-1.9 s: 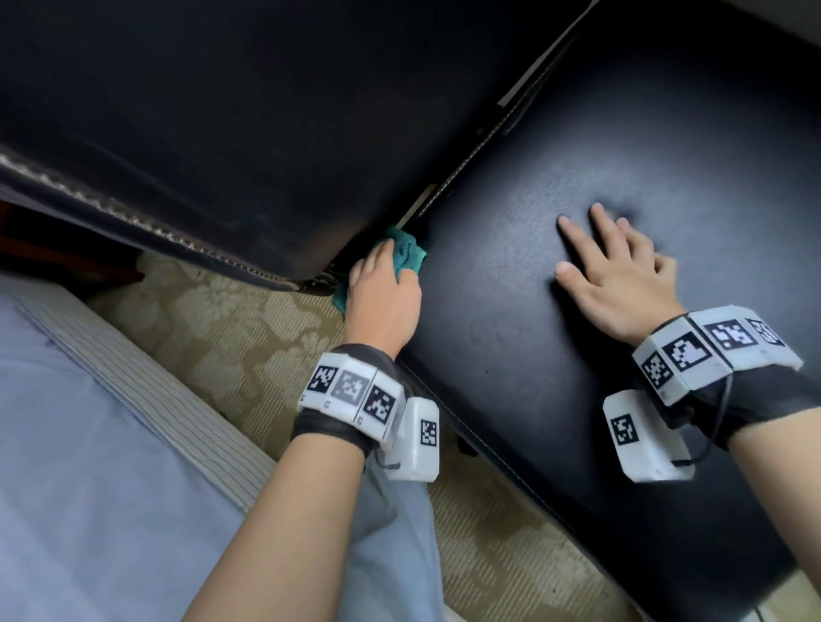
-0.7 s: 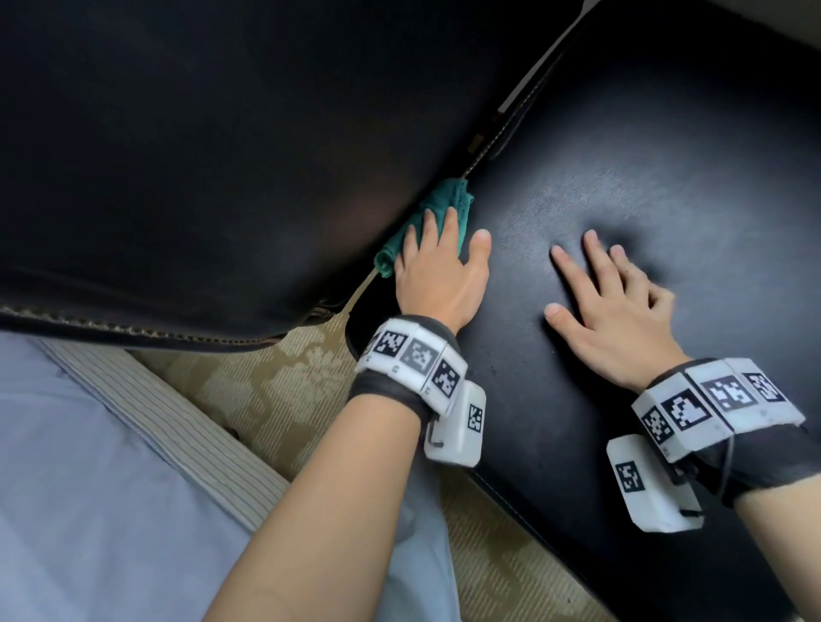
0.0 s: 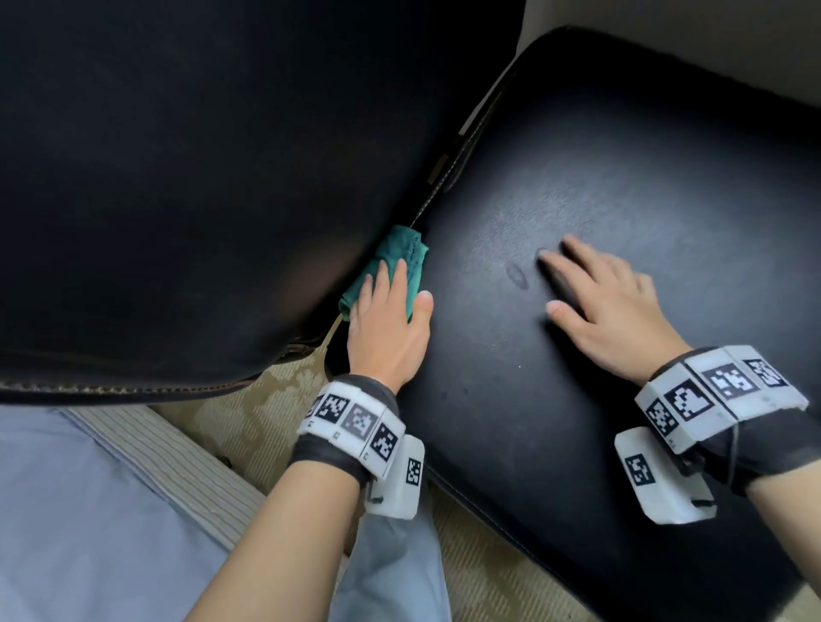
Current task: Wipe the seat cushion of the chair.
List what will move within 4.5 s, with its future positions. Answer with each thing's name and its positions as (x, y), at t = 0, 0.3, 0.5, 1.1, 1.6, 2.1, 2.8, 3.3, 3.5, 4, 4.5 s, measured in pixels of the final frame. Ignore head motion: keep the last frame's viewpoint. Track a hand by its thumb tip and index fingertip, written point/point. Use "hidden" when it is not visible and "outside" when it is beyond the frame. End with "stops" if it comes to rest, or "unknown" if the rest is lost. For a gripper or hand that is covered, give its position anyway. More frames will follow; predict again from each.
teal cleaning cloth: (389, 267) (447, 188) (454, 174) (395, 269) (433, 197) (377, 275) (458, 167) (486, 138) (498, 123) (512, 109) (563, 136)
black leather chair: (564, 308) (564, 308) (564, 308) (564, 308) (564, 308) (564, 308) (564, 308) (564, 308) (564, 308) (564, 308) (588, 351)
left hand: (419, 290)/(397, 255) (491, 196)/(464, 174) (500, 191)/(466, 162) (427, 305)/(396, 262) (484, 192)/(442, 185) (414, 303)/(378, 270) (516, 162)/(473, 156) (543, 151)/(496, 128) (559, 133)/(508, 114) (577, 113)/(524, 98) (620, 170)/(570, 136)
right hand: (544, 295)/(541, 248) (621, 238)/(631, 187) (618, 236)/(627, 192) (606, 244)/(619, 191) (598, 252)/(625, 196) (601, 253)/(627, 199) (607, 263)/(645, 201) (668, 226)/(696, 168) (772, 191)/outside (761, 196)/outside (785, 303)/outside

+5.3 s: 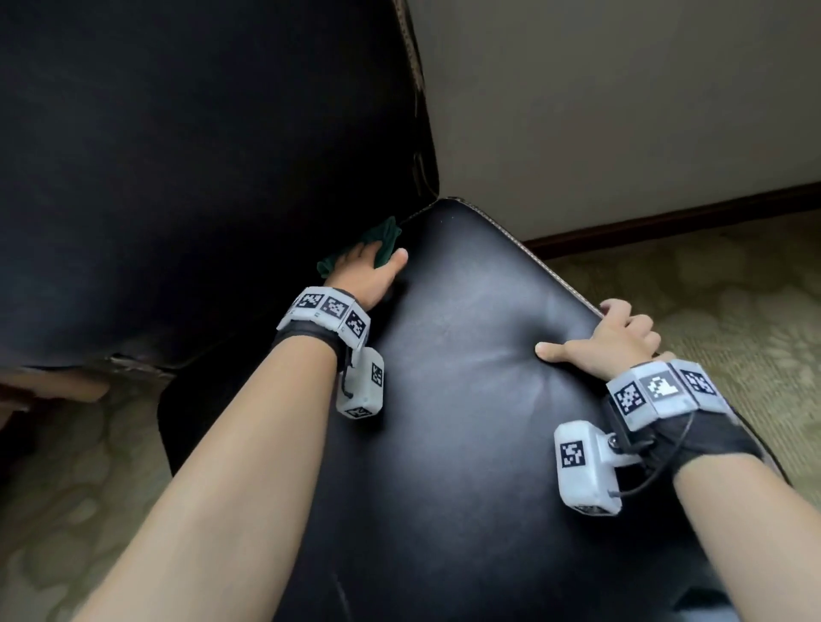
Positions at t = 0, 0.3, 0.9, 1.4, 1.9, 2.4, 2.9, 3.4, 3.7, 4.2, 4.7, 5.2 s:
teal cleaning cloth: (367, 245) (366, 241) (376, 231) (399, 212) (321, 230) (283, 248) (285, 257) (298, 225) (287, 247) (303, 219) (347, 223) (310, 225)
black leather chair: (443, 417) (437, 419) (435, 417) (434, 416) (418, 403) stops
left hand: (401, 252)/(379, 242) (401, 239)/(367, 224) (423, 221)/(398, 220) (446, 213)/(414, 206) (361, 238)/(324, 227) (337, 233)/(297, 237) (332, 251)/(294, 254) (344, 204)/(309, 220) (327, 236)/(298, 244) (342, 194)/(321, 211) (389, 224)/(366, 214) (374, 205)/(356, 219)
right hand: (534, 350)/(601, 313) (532, 345)/(595, 304) (530, 344)/(594, 306) (529, 340)/(587, 298) (482, 288)/(513, 234) (456, 274)/(472, 218) stops

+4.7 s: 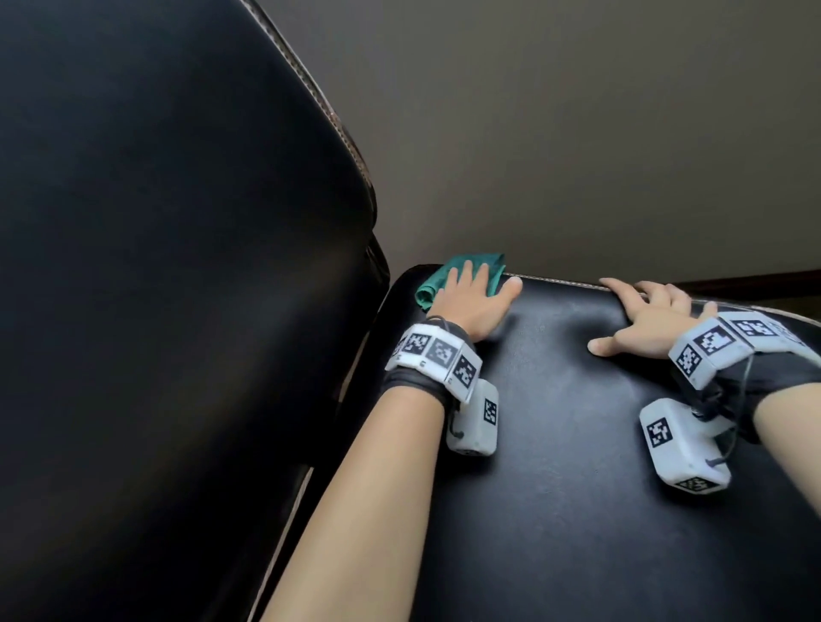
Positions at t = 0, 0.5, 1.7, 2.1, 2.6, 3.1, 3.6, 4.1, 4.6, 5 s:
teal cleaning cloth: (460, 276) (417, 273) (425, 263) (439, 260) (454, 277) (465, 282) (468, 257) (465, 277) (437, 276) (449, 272)
left hand: (514, 284)/(479, 265) (494, 259)/(463, 268) (486, 272)/(455, 275) (449, 266)/(429, 250) (437, 262)/(427, 246) (480, 305)/(467, 267) (483, 263)/(448, 254) (520, 306)/(505, 272) (491, 281)/(474, 261) (483, 276)/(473, 260)
right hand: (586, 344)/(604, 277) (584, 345)/(603, 279) (584, 344)/(603, 277) (586, 344)/(604, 277) (585, 344)/(604, 278) (583, 345)/(603, 279) (583, 345)/(602, 280) (584, 345)/(602, 280) (585, 345)/(605, 279) (620, 336)/(654, 273)

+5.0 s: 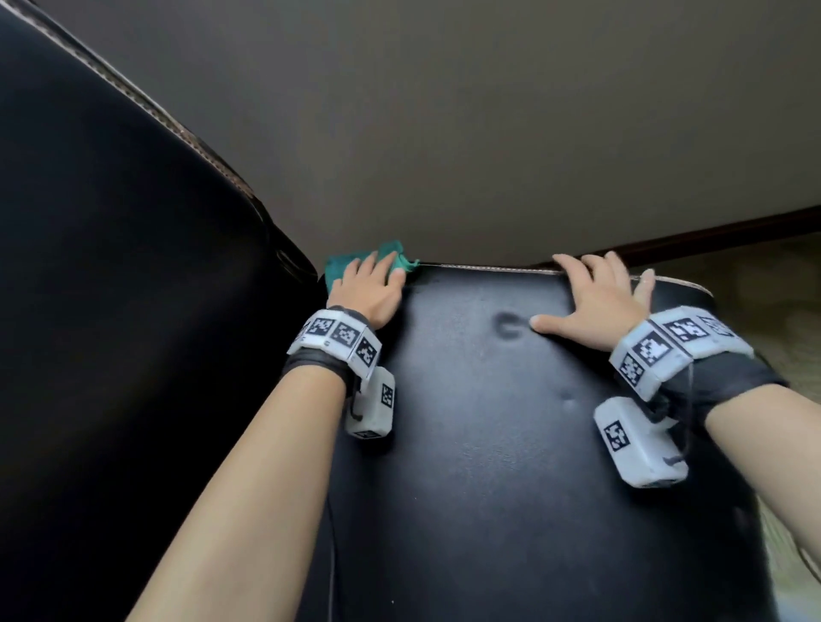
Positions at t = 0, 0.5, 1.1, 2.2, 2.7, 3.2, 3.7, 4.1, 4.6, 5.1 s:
teal cleaning cloth: (367, 267) (463, 273) (458, 271) (510, 281) (517, 278) (482, 274) (414, 267) (442, 274) (428, 270) (501, 269)
black leather chair: (481, 468) (483, 463) (490, 462) (504, 481) stops
left hand: (398, 268)/(392, 251) (507, 284)/(497, 258) (488, 279)/(486, 260) (557, 296)/(548, 272) (574, 294)/(554, 265) (537, 273)/(516, 267) (452, 274)/(438, 256) (510, 287)/(472, 272) (477, 273)/(454, 256) (562, 284)/(534, 263)
right hand: (527, 315)/(556, 250) (572, 325)/(621, 262) (568, 327)/(617, 270) (633, 343)/(695, 302) (626, 344)/(686, 307) (625, 342)/(683, 302) stops

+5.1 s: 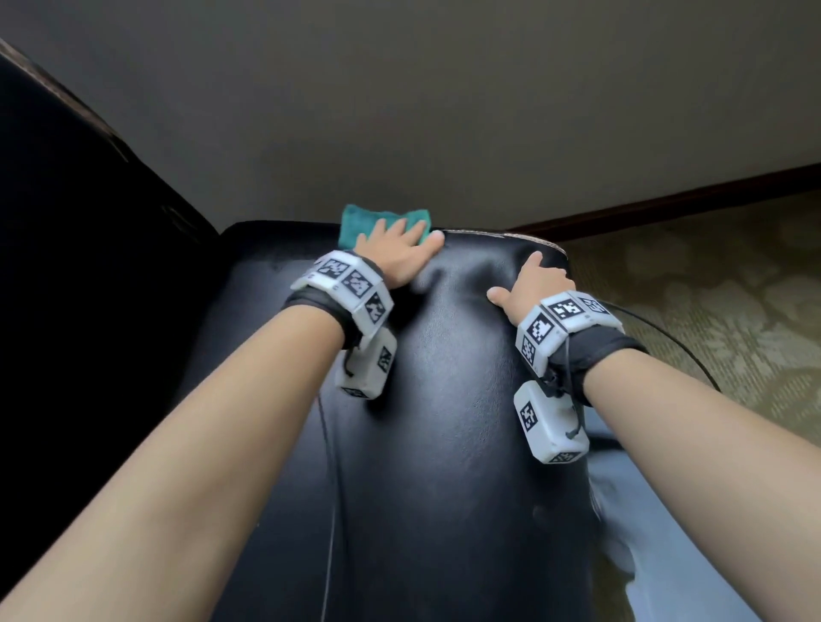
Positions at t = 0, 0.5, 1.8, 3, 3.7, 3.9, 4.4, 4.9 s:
teal cleaning cloth: (384, 227) (399, 231) (400, 230) (501, 238) (526, 243) (557, 248) (512, 238) (573, 253)
left hand: (434, 238)/(418, 223) (441, 238)/(427, 229) (454, 238)/(442, 230) (441, 290)/(362, 274) stops
right hand: (493, 291)/(543, 254) (496, 292)/(544, 255) (503, 300)/(538, 251) (518, 260)/(473, 229) (515, 257)/(495, 233) (568, 272)/(552, 242) (494, 248)/(476, 234) (578, 275)/(567, 245)

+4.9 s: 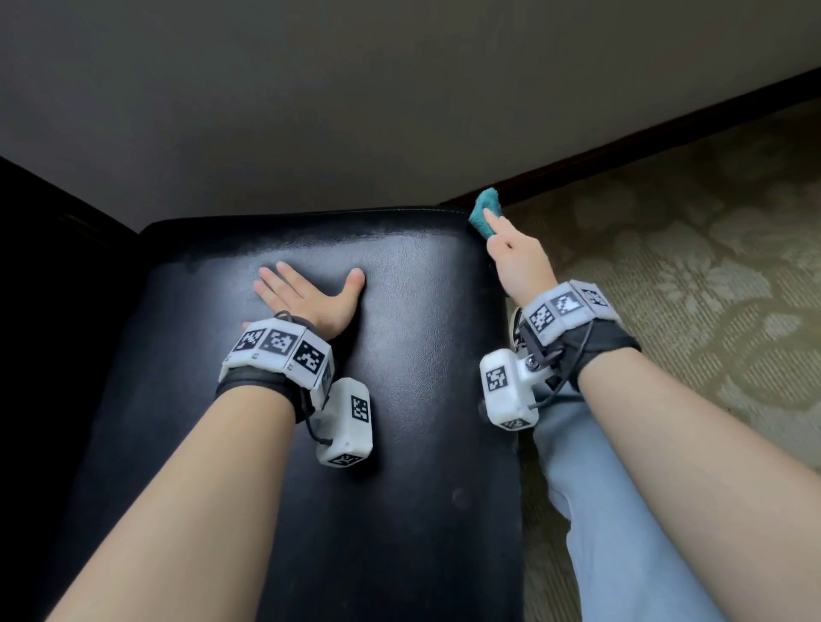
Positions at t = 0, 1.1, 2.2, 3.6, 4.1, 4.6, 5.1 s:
teal cleaning cloth: (488, 215) (486, 222) (476, 217) (426, 203) (451, 205) (372, 201) (290, 198)
left hand: (356, 272)/(276, 267) (351, 269)/(270, 268) (356, 269)/(274, 266) (361, 270)/(278, 265) (360, 270)/(280, 264) (337, 285)/(280, 261) (170, 306)/(169, 279)
right hand: (494, 237)/(483, 208) (488, 225)/(483, 203) (475, 201)/(458, 188) (450, 216)/(418, 201) (462, 213)/(443, 193) (393, 201)/(364, 192) (307, 198)/(285, 188)

